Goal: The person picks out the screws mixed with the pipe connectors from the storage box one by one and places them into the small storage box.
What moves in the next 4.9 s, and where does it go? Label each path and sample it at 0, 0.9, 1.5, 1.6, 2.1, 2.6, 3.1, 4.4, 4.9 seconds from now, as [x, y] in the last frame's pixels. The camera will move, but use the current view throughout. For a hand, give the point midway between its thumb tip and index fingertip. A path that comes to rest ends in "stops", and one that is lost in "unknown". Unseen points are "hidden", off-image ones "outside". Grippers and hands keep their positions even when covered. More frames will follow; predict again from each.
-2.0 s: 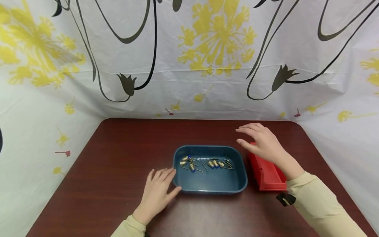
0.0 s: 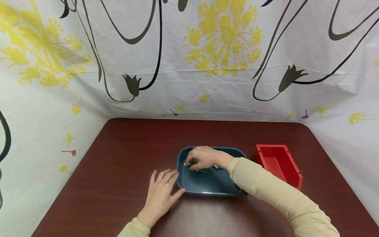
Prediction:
thin metal screw: hidden hidden hidden hidden hidden hidden hidden [194, 156] [211, 147]
right hand: [191, 167] [191, 168] [193, 170] [193, 170] [192, 170] [194, 170] [193, 170] [199, 156] [217, 148]

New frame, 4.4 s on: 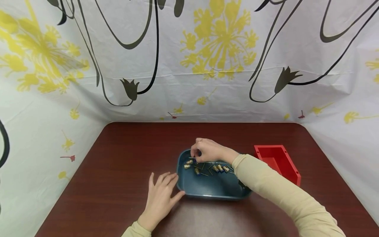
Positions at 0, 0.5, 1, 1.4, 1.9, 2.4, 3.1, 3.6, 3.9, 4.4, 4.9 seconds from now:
thin metal screw: [192, 158] [209, 149] [231, 145] [248, 144] [265, 150] [269, 156] hidden hidden hidden hidden hidden
right hand: [198, 158] [215, 150] [238, 147] [254, 146] [271, 152] [275, 158] [274, 165] [272, 160] [265, 152] [233, 148] [204, 155]

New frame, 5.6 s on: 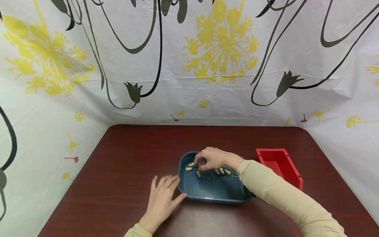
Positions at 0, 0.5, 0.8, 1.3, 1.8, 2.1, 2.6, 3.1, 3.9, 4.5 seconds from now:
thin metal screw: hidden hidden hidden hidden hidden hidden hidden hidden [193, 165] [204, 156]
right hand: [200, 167] [201, 168] [200, 168] [200, 170] [199, 171] [199, 172] [200, 173] [199, 173] [197, 165] [207, 156]

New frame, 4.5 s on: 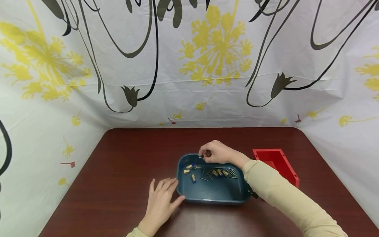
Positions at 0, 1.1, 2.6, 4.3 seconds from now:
thin metal screw: [201, 157] [244, 150] hidden hidden
right hand: [205, 158] [247, 151] [267, 162] [213, 157]

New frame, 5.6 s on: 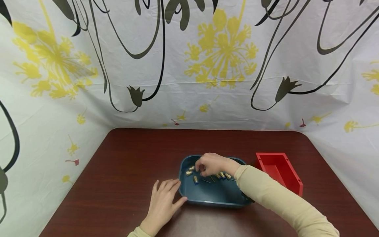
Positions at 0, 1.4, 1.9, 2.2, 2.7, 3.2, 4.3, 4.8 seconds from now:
thin metal screw: [206, 181] hidden hidden hidden hidden hidden [205, 162] [222, 157]
right hand: [202, 173] [207, 181] [205, 180] [205, 180] [205, 180] [202, 175] [207, 162] [225, 157]

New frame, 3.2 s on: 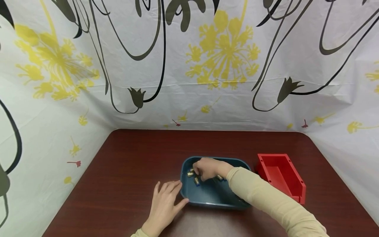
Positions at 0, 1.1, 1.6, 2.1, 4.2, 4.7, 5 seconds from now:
thin metal screw: hidden [206, 163] [223, 158] [250, 155] hidden hidden hidden
right hand: [204, 177] [209, 164] [227, 158] [254, 156] [266, 159] [240, 150] [223, 151]

